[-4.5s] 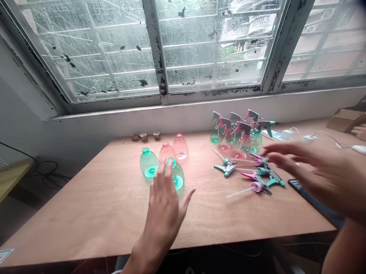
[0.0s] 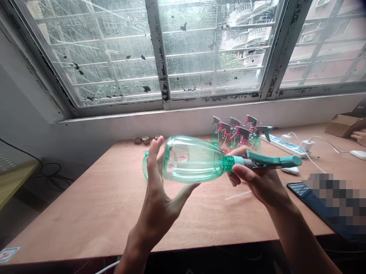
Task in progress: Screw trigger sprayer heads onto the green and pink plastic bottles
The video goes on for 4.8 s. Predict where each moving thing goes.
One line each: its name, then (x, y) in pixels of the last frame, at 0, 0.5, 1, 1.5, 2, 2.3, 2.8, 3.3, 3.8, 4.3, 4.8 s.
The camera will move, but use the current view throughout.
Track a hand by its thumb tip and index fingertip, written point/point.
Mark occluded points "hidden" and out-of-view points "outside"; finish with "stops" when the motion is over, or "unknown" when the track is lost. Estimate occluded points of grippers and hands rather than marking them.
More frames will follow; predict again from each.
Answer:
green plastic bottle: (194, 160) (195, 160) (199, 161) (203, 160) (205, 154) (199, 161) (200, 158) (204, 152) (200, 157) (200, 161) (203, 154)
teal and grey trigger sprayer head: (264, 162) (275, 175) (280, 173) (280, 168) (277, 157) (274, 170) (274, 161) (277, 154) (274, 160) (276, 164) (278, 159)
left hand: (196, 180)/(159, 138) (193, 177)/(179, 149) (179, 172)/(175, 162) (190, 178)/(181, 158) (188, 178)/(176, 153) (183, 171)/(179, 161) (186, 173)/(178, 158) (186, 174)/(178, 153) (185, 171)/(180, 160) (182, 171)/(179, 164) (187, 176)/(178, 156)
right hand: (230, 168)/(230, 167) (227, 174)/(235, 163) (230, 175)/(238, 164) (233, 172)/(240, 161) (239, 163)/(238, 160) (228, 173)/(235, 163) (232, 166)/(235, 160) (242, 158)/(240, 156) (234, 165)/(236, 160) (233, 170)/(236, 161) (237, 163)/(238, 157)

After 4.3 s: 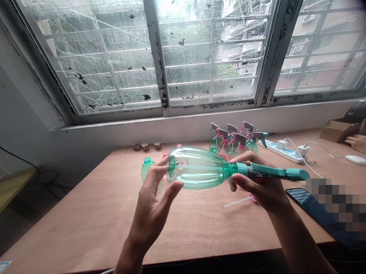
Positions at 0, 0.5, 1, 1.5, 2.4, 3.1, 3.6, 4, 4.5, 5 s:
green plastic bottle: (198, 168) (200, 161) (200, 163) (198, 169) (200, 163) (198, 161) (195, 167) (196, 161) (190, 167) (196, 163)
teal and grey trigger sprayer head: (269, 171) (271, 166) (272, 167) (276, 181) (273, 167) (268, 171) (265, 173) (257, 161) (255, 179) (260, 165)
left hand: (180, 178)/(177, 172) (185, 184)/(177, 163) (183, 181)/(176, 164) (176, 185)/(173, 165) (183, 182)/(175, 164) (184, 179)/(177, 162) (181, 181)/(175, 165) (183, 182)/(174, 160) (178, 176)/(172, 161) (186, 184)/(176, 162)
right hand: (229, 177)/(232, 169) (233, 170)/(234, 165) (234, 172)/(234, 165) (232, 184)/(236, 169) (235, 171)/(235, 164) (228, 175)/(231, 166) (225, 179)/(231, 172) (230, 165)/(228, 168) (216, 184)/(223, 173) (227, 171)/(227, 166)

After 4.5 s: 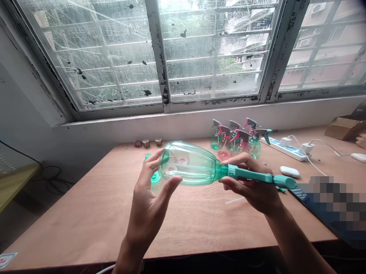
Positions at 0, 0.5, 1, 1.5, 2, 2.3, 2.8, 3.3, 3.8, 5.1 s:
green plastic bottle: (191, 164) (197, 159) (196, 159) (194, 163) (199, 159) (199, 160) (199, 160) (198, 160) (198, 161) (201, 157)
teal and grey trigger sprayer head: (260, 177) (265, 162) (264, 166) (265, 177) (269, 166) (269, 166) (269, 166) (271, 169) (269, 167) (274, 163)
left hand: (180, 173)/(173, 157) (188, 181)/(177, 158) (183, 176)/(174, 157) (180, 174)/(174, 160) (188, 179)/(179, 161) (189, 180)/(177, 163) (182, 173)/(180, 160) (186, 177)/(179, 161) (182, 174)/(181, 165) (183, 176)/(177, 155)
right hand: (218, 181)/(225, 170) (230, 168)/(230, 163) (225, 171)/(230, 167) (220, 179)/(229, 168) (229, 168)/(234, 166) (230, 169)/(234, 164) (228, 169)/(235, 165) (227, 172)/(235, 164) (227, 171)/(232, 165) (233, 166)/(237, 159)

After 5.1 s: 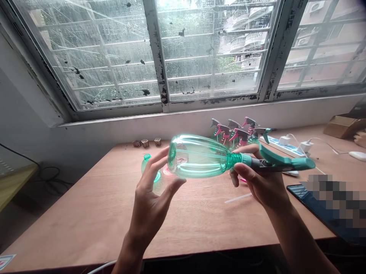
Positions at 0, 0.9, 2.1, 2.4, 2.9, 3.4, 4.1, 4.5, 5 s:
green plastic bottle: (200, 156) (201, 160) (204, 172) (200, 169) (198, 166) (194, 170) (193, 169) stops
teal and grey trigger sprayer head: (273, 161) (278, 168) (281, 166) (271, 160) (267, 159) (263, 165) (262, 167) (268, 161) (264, 168)
left hand: (182, 175)/(176, 155) (185, 185)/(180, 160) (199, 199)/(172, 148) (195, 194)/(168, 148) (189, 187)/(165, 148) (196, 190)/(173, 148) (192, 185)/(177, 151) (192, 187)/(165, 146) (193, 185)/(174, 147)
right hand: (232, 165)/(236, 158) (236, 170)/(239, 160) (237, 173)/(240, 163) (234, 168)/(233, 163) (232, 168)/(233, 162) (227, 173)/(229, 164) (222, 175)/(228, 167) (232, 171)/(229, 163) (225, 177)/(230, 169)

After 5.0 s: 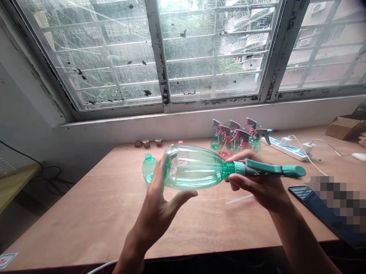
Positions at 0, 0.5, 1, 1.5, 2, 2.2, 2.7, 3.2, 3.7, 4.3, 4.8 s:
teal and grey trigger sprayer head: (266, 169) (264, 175) (261, 167) (257, 163) (258, 171) (257, 167) (260, 177) (270, 178) (272, 162) (274, 171) (275, 174)
left hand: (194, 186)/(175, 147) (194, 185)/(178, 152) (195, 183)/(175, 148) (194, 180)/(188, 163) (190, 177)/(186, 156) (192, 180)/(184, 155) (186, 176)/(186, 159) (192, 185)/(174, 150) (191, 187)/(167, 149) (193, 187)/(169, 148) (188, 183)/(176, 152)
right hand: (226, 178)/(231, 170) (222, 180)/(228, 169) (223, 172)/(228, 170) (222, 171)/(227, 171) (220, 177)/(226, 171) (221, 173)/(225, 168) (219, 182)/(226, 170) (225, 179)/(231, 168) (236, 172)/(232, 165) (230, 176)/(234, 165) (228, 177)/(233, 165)

